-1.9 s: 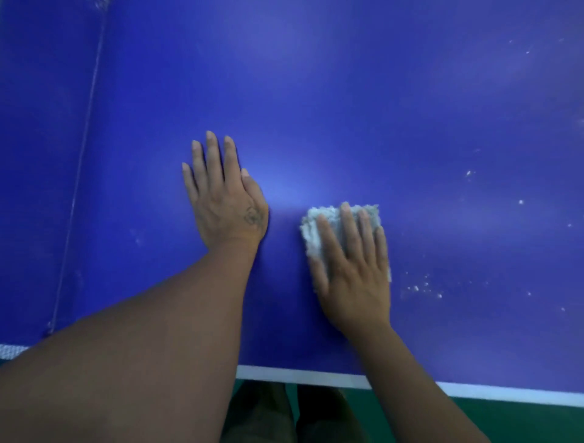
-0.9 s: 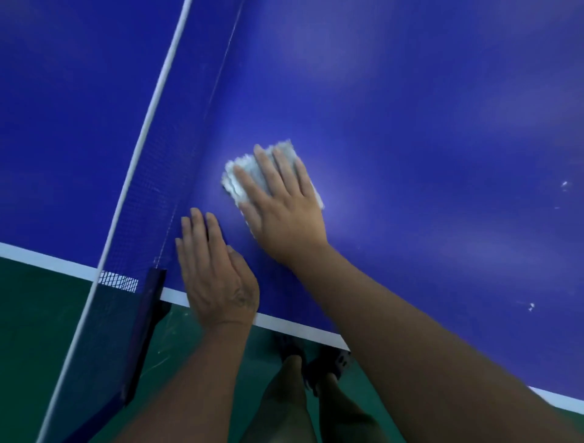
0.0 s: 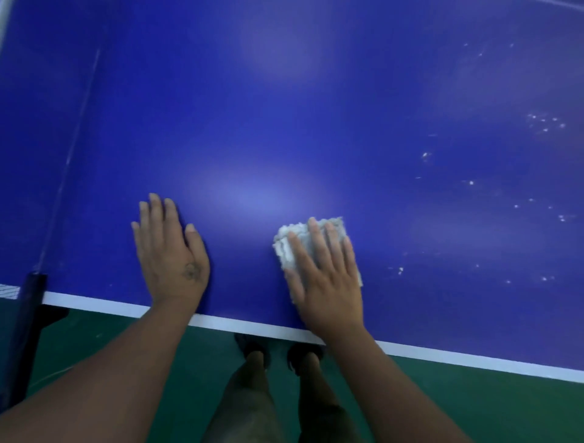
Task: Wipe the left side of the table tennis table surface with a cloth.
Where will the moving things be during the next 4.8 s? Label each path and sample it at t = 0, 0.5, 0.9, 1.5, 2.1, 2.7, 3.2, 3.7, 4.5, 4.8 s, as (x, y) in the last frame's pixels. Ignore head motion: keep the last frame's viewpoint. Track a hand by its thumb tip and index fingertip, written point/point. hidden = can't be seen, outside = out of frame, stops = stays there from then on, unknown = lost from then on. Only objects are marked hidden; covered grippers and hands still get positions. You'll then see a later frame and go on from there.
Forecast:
folded pale blue cloth: (318, 258) (363, 265) (407, 147) (391, 174) (446, 135) (474, 63) (416, 2) (524, 32) (521, 48) (458, 28)
left hand: (183, 225)/(158, 203) (294, 169)/(264, 143) (294, 169)/(265, 142) (293, 169)/(263, 143) (355, 74)/(335, 45) (350, 71)/(332, 47) (346, 72)/(335, 45) (349, 72)/(333, 47) (351, 72)/(336, 45) (351, 71)/(337, 44)
right hand: (293, 263)/(299, 229) (337, 276)/(337, 242) (384, 143)/(396, 115) (366, 172)/(380, 143) (422, 135)/(438, 109) (454, 63)/(471, 38) outside (507, 21)/(530, 6) (503, 40)/(527, 19) (438, 25)/(444, 2)

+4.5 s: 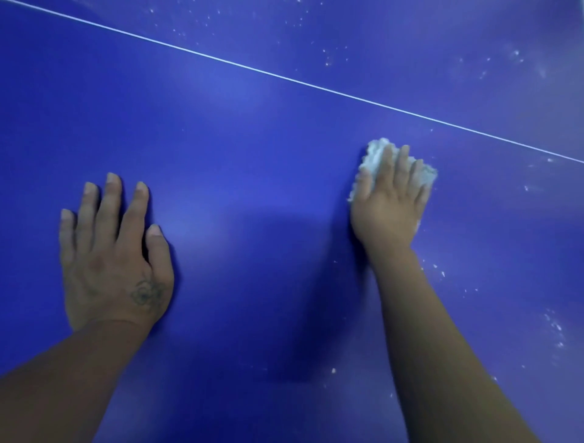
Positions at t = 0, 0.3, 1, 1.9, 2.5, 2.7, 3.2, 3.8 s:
folded pale blue cloth: (392, 180) (316, 154) (395, 245) (231, 372) (244, 303) (254, 433) outside outside
left hand: (148, 227)/(129, 183) (149, 226)/(129, 181) (147, 228)/(126, 184) (133, 437)/(122, 378) outside/(120, 403) outside/(118, 403) outside/(114, 408) outside/(113, 417)
right hand: (372, 171)/(397, 146) (287, 152)/(298, 119) (373, 238)/(399, 211) (192, 383)/(214, 330) (209, 309)/(231, 260) outside/(230, 391) outside/(242, 419) outside

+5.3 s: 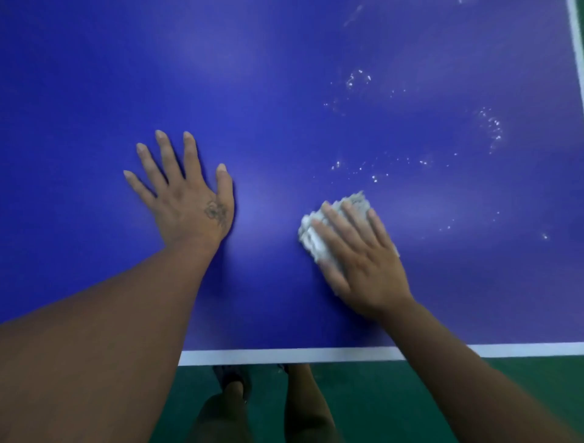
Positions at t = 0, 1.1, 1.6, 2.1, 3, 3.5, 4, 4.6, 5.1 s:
folded pale blue cloth: (348, 240) (319, 161) (346, 103) (338, 65) (373, 22) outside (410, 14) outside (368, 38)
left hand: (217, 168)/(177, 135) (209, 163)/(178, 134) (210, 159)/(178, 131) (235, 52)/(208, 24) (233, 50)/(204, 25) (232, 50)/(205, 25) (234, 49)/(206, 26) (236, 46)/(205, 24) (236, 54)/(209, 28)
right hand: (327, 251)/(321, 215) (292, 169)/(299, 133) (316, 108)/(334, 74) (318, 65)/(334, 35) (356, 27)/(368, 6) (319, 4)/outside (388, 5)/outside outside (346, 27)/(374, 0)

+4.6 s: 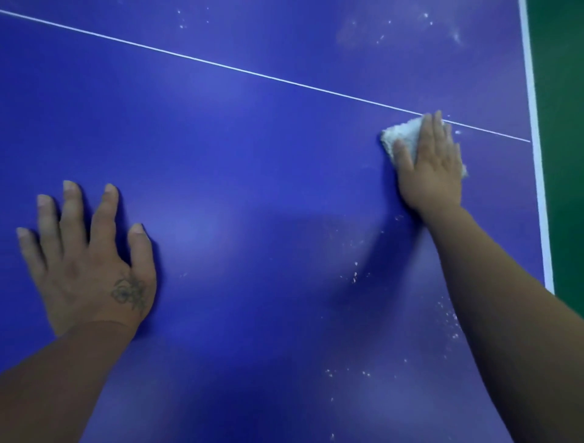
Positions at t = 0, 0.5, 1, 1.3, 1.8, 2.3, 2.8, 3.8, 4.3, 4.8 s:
folded pale blue cloth: (423, 153) (313, 209) (315, 207) (419, 195) (425, 247) (352, 341) (398, 194) outside (431, 351) outside
left hand: (129, 223)/(90, 185) (131, 228)/(96, 191) (195, 324)/(148, 298) (196, 325)/(148, 298) (194, 323)/(148, 296) (190, 324)/(146, 298) (191, 324)/(147, 298) (210, 349)/(168, 308) outside/(170, 428) outside/(170, 426)
right hand: (402, 143)/(431, 120) (285, 200)/(324, 167) (292, 207)/(310, 164) (402, 190)/(435, 166) (408, 236)/(449, 219) (326, 337)/(362, 294) (381, 188)/(415, 161) outside/(441, 436) (411, 351)/(438, 319) outside/(353, 407)

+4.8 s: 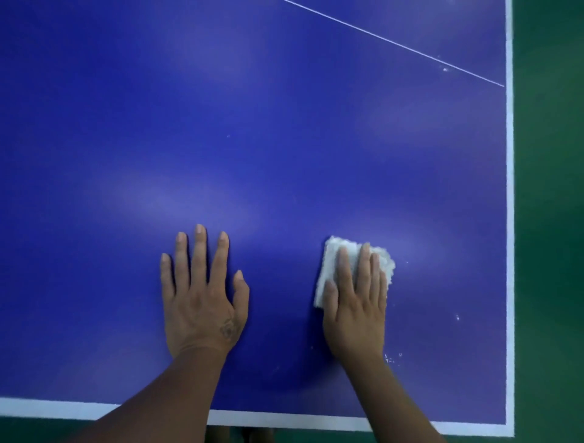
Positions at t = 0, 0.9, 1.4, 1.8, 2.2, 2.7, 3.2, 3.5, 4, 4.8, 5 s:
folded pale blue cloth: (353, 277) (296, 252) (328, 150) (312, 297) (419, 270) (410, 314) (362, 382) (379, 346) (319, 413) (394, 405) (450, 402)
left hand: (234, 273)/(213, 233) (220, 267)/(207, 241) (221, 268)/(205, 239) (223, 270)/(205, 240) (226, 273)/(208, 241) (225, 273)/(211, 240) (226, 282)/(214, 246) (204, 326)/(198, 285) (195, 327)/(193, 287) (204, 331)/(197, 290) (242, 343)/(227, 301)
right hand: (336, 282)/(347, 250) (285, 273)/(268, 240) (306, 155)/(311, 125) (287, 308)/(294, 270) (400, 266)/(421, 245) (392, 303)/(419, 287) (336, 386)/(357, 350) (358, 339)/(385, 315) (293, 420)/(310, 379) (368, 403)/(386, 364) (430, 396)/(455, 372)

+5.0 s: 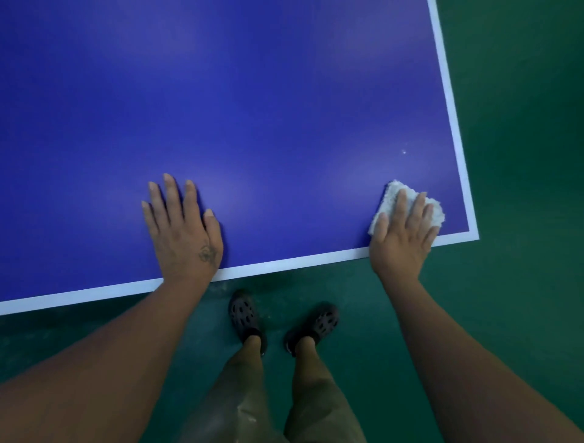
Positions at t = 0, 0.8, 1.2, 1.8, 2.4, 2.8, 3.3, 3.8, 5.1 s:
folded pale blue cloth: (406, 217) (416, 230) (452, 196) (461, 151) (387, 139) (394, 150) (404, 65) (369, 94) (419, 26)
left hand: (204, 210)/(181, 182) (317, 177)/(295, 151) (315, 177)/(296, 149) (313, 175)/(296, 148) (311, 175)/(295, 149) (308, 176)/(293, 151) (308, 176)/(291, 152) (307, 174)/(293, 149) (327, 151)/(291, 156)
right hand: (387, 217)/(407, 194) (395, 240)/(401, 210) (431, 197)/(444, 172) (445, 154)/(454, 130) (371, 150)/(370, 122) (374, 163)/(377, 132) (387, 72)/(390, 44) (359, 109)/(347, 83) (410, 44)/(393, 20)

